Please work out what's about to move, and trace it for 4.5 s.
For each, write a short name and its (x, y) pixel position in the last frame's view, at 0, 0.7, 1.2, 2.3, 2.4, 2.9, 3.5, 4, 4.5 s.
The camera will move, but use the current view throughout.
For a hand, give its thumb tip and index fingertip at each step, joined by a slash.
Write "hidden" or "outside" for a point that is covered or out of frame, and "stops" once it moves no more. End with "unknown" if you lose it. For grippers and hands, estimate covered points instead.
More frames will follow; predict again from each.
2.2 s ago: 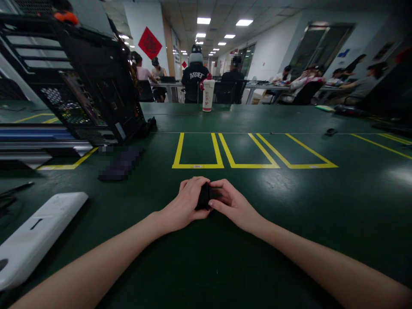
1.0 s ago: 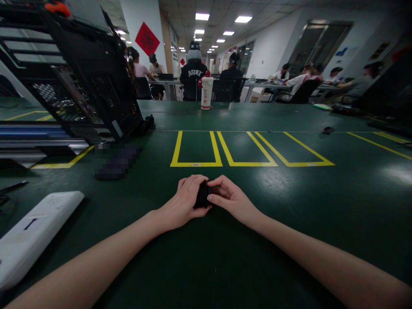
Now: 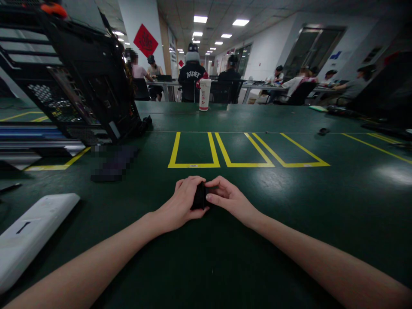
right hand: (208, 199)/(207, 189) (207, 198)/(207, 186) (207, 198)/(206, 189) (207, 200)/(203, 184) (207, 202)/(203, 188) (206, 200)/(204, 185) (207, 201)/(204, 186) (213, 199)/(215, 184) (208, 195)/(203, 186)

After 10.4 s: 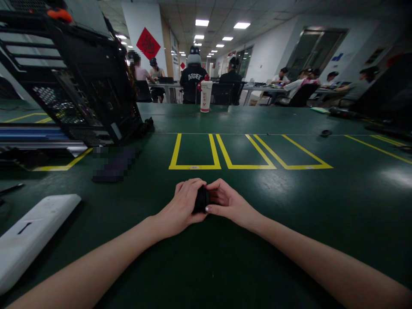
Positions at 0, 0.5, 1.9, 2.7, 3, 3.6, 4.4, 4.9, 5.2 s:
right hand: (209, 210)/(207, 192) (208, 204)/(205, 189) (208, 204)/(208, 192) (207, 206)/(206, 190) (209, 204)/(208, 192) (208, 203)/(208, 191) (207, 203)/(204, 190) (206, 201)/(204, 187) (207, 205)/(204, 190)

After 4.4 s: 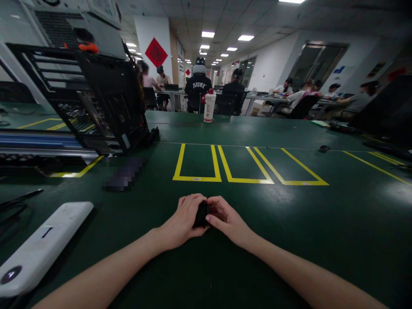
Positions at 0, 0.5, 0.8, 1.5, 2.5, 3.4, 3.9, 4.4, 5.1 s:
right hand: (208, 218)/(206, 205) (207, 216)/(206, 202) (208, 220)/(206, 206) (207, 223)/(206, 209) (207, 224)/(203, 207) (207, 221)/(205, 209) (207, 224)/(204, 209) (206, 225)/(203, 209) (209, 229)/(205, 211)

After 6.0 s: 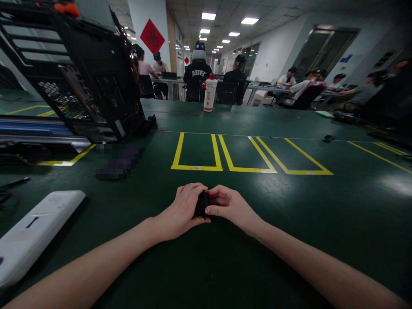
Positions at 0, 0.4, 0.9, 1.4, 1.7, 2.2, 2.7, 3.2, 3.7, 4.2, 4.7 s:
right hand: (206, 213)/(206, 198) (208, 209)/(206, 199) (207, 210)/(206, 195) (209, 207)/(209, 200) (209, 210)/(204, 199) (208, 213)/(206, 203) (208, 207)/(206, 199) (210, 204)/(206, 201) (211, 210)/(207, 204) stops

